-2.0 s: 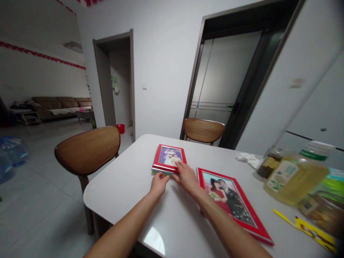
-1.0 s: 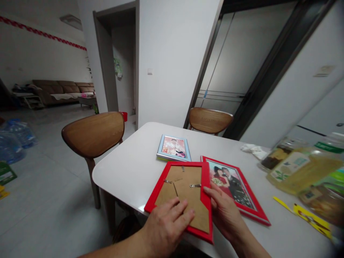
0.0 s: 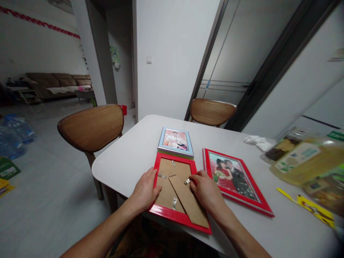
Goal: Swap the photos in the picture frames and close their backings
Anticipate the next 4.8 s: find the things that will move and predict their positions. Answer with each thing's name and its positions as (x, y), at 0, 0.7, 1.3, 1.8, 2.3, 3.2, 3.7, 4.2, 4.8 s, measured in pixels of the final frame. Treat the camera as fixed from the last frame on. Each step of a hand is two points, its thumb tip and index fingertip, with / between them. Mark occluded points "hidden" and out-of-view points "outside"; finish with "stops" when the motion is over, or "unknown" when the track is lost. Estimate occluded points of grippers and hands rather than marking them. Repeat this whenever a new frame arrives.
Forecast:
red picture frame: (178, 188) (175, 189) (176, 188) (176, 188) (176, 187) (177, 190) (185, 190) (183, 187) (182, 189)
brown backing board of the red frame: (178, 188) (174, 189) (174, 187) (176, 187) (175, 186) (132, 175) (125, 176) stops
purple family photo with cream backing sheet: hidden hidden hidden hidden hidden (177, 187) (185, 184) (166, 160) (155, 177)
left hand: (159, 186)/(158, 169) (158, 185)/(158, 170) (158, 185)/(157, 170) (158, 185)/(157, 170) (159, 185)/(156, 170) (124, 165)/(123, 168) (171, 199)/(169, 177) (160, 181)/(162, 164) (133, 188)/(134, 175)
right hand: (192, 181)/(189, 180) (163, 172)/(162, 176) (173, 196)/(168, 195) (174, 165)/(171, 161) (179, 193)/(178, 181) (198, 191)/(199, 180) (205, 185)/(206, 172) (198, 182)/(204, 168) (200, 189)/(201, 181)

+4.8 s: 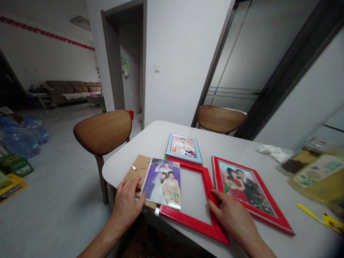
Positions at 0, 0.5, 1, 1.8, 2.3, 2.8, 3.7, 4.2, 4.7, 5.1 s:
brown backing board of the red frame: (138, 175) (138, 175) (138, 175) (138, 175) (138, 175) (140, 179) (194, 192) (193, 188) stops
purple family photo with cream backing sheet: (163, 183) (163, 182) (169, 168) (192, 190) (188, 193) (191, 194) hidden hidden hidden hidden
left hand: (142, 191)/(143, 179) (168, 211)/(173, 188) (166, 177)/(169, 166) (179, 213)/(179, 192) (167, 207)/(168, 188) (127, 196)/(132, 180) (184, 216)/(183, 196) (186, 226)/(184, 201) (183, 228)/(179, 211) (184, 228)/(179, 211)
right hand: (210, 198)/(211, 190) (179, 183)/(177, 173) (184, 175)/(183, 170) (203, 183)/(197, 176) (200, 185)/(203, 185) (140, 200)/(144, 182) (204, 214)/(198, 200) (193, 218)/(186, 205) (198, 203)/(194, 190) (202, 192)/(199, 190)

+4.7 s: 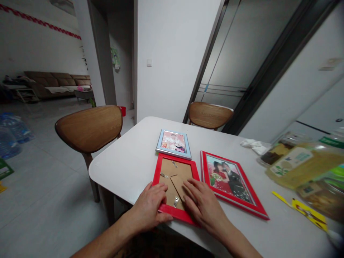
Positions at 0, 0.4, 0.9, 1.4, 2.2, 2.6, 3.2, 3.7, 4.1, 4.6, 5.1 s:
red picture frame: (177, 186) (177, 185) (176, 187) (176, 187) (178, 188) (193, 184) (236, 179) (231, 178) (233, 180) stops
brown backing board of the red frame: (177, 184) (177, 184) (176, 185) (176, 187) (177, 188) (195, 182) hidden hidden hidden hidden hidden
light blue picture frame: (174, 143) (174, 143) (174, 143) (174, 143) (174, 143) (174, 143) (174, 143) (174, 143) (174, 142) (169, 154) (175, 178)
pink portrait photo with cream backing sheet: (174, 142) (174, 142) (174, 142) (174, 142) (174, 142) (174, 142) (174, 142) (174, 142) (174, 141) (169, 152) hidden
left hand: (171, 222)/(167, 206) (171, 222)/(167, 206) (171, 222)/(167, 205) (172, 222)/(167, 206) (173, 225)/(169, 206) (179, 220)/(170, 210) (221, 187)/(212, 164) (216, 183)/(211, 171) (175, 164)/(170, 158) (168, 161)/(169, 159) (164, 203)/(176, 187)
right hand: (186, 198)/(182, 185) (190, 186)/(188, 184) (164, 175)/(162, 176) (166, 171)/(165, 173) (178, 164)/(177, 165) (196, 186)/(188, 180) (253, 177)/(253, 171) (249, 175)/(248, 171) (183, 159)/(182, 151) (170, 172)/(167, 167) (200, 166)/(193, 155)

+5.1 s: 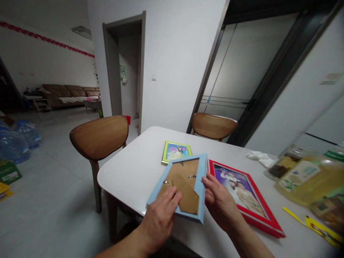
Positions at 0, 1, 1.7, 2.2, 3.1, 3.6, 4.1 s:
light blue picture frame: (181, 186) (180, 204) (178, 200) (177, 199) (179, 201) (177, 201) (180, 203)
brown backing board of the blue frame: (181, 186) (180, 201) (176, 196) (176, 194) (177, 199) (175, 196) (175, 190)
left hand: (170, 211)/(182, 195) (162, 205)/(163, 187) (157, 200)/(161, 184) (155, 200)/(160, 183) (155, 200)/(159, 184) (155, 200)/(158, 183) (165, 194)/(163, 184)
right hand: (204, 175)/(198, 165) (194, 199)/(190, 195) (175, 216)/(168, 216) (168, 207)/(161, 195) (175, 176)/(173, 175) (177, 204)/(177, 193) (183, 200)/(179, 189)

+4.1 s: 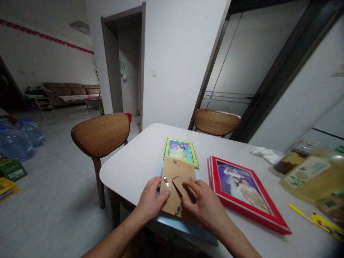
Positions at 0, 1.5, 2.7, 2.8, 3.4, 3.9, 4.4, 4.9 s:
brown backing board of the blue frame: (178, 188) (134, 181) stops
pink portrait photo with cream backing sheet: hidden (185, 193) (161, 192) (162, 192) (159, 184) (181, 184) (187, 192) (186, 191)
left hand: (167, 191)/(166, 181) (199, 229)/(196, 196) (142, 203)/(146, 185) (145, 214)/(154, 191) (153, 203)/(165, 184) (169, 186)/(169, 177) (176, 219)/(175, 194) (177, 223)/(177, 197)
right hand: (186, 197)/(181, 186) (205, 192)/(210, 179) (194, 196)/(192, 187) (187, 193)/(185, 184) (173, 176)/(173, 166) (195, 183)/(192, 173) (200, 185)/(200, 174) (198, 184)/(194, 175)

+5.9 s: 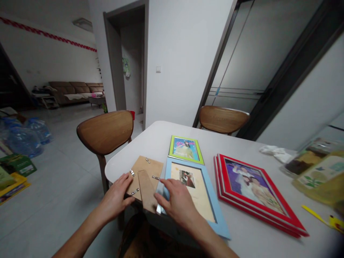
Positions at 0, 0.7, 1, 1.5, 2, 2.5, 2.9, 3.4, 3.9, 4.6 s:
light blue picture frame: (192, 193) (192, 193) (192, 193) (187, 187) (188, 188) stops
brown backing board of the blue frame: (145, 181) (186, 189) (192, 188) (188, 184) (189, 185) (189, 187) (188, 189) (187, 188) (183, 185) (186, 189)
left hand: (133, 198)/(134, 179) (181, 215)/(179, 191) (181, 208)/(182, 195) (179, 223)/(176, 207) (178, 223)/(175, 207) (177, 223)/(174, 207) (177, 223)/(175, 207) stops
right hand: (159, 193)/(162, 182) (203, 211)/(195, 195) (203, 212)/(196, 197) (191, 213)/(182, 204) (192, 221)/(184, 200) (203, 185)/(200, 191) (202, 188)/(200, 193) (184, 183)/(180, 181) (172, 180)/(169, 182) (181, 163)/(184, 166)

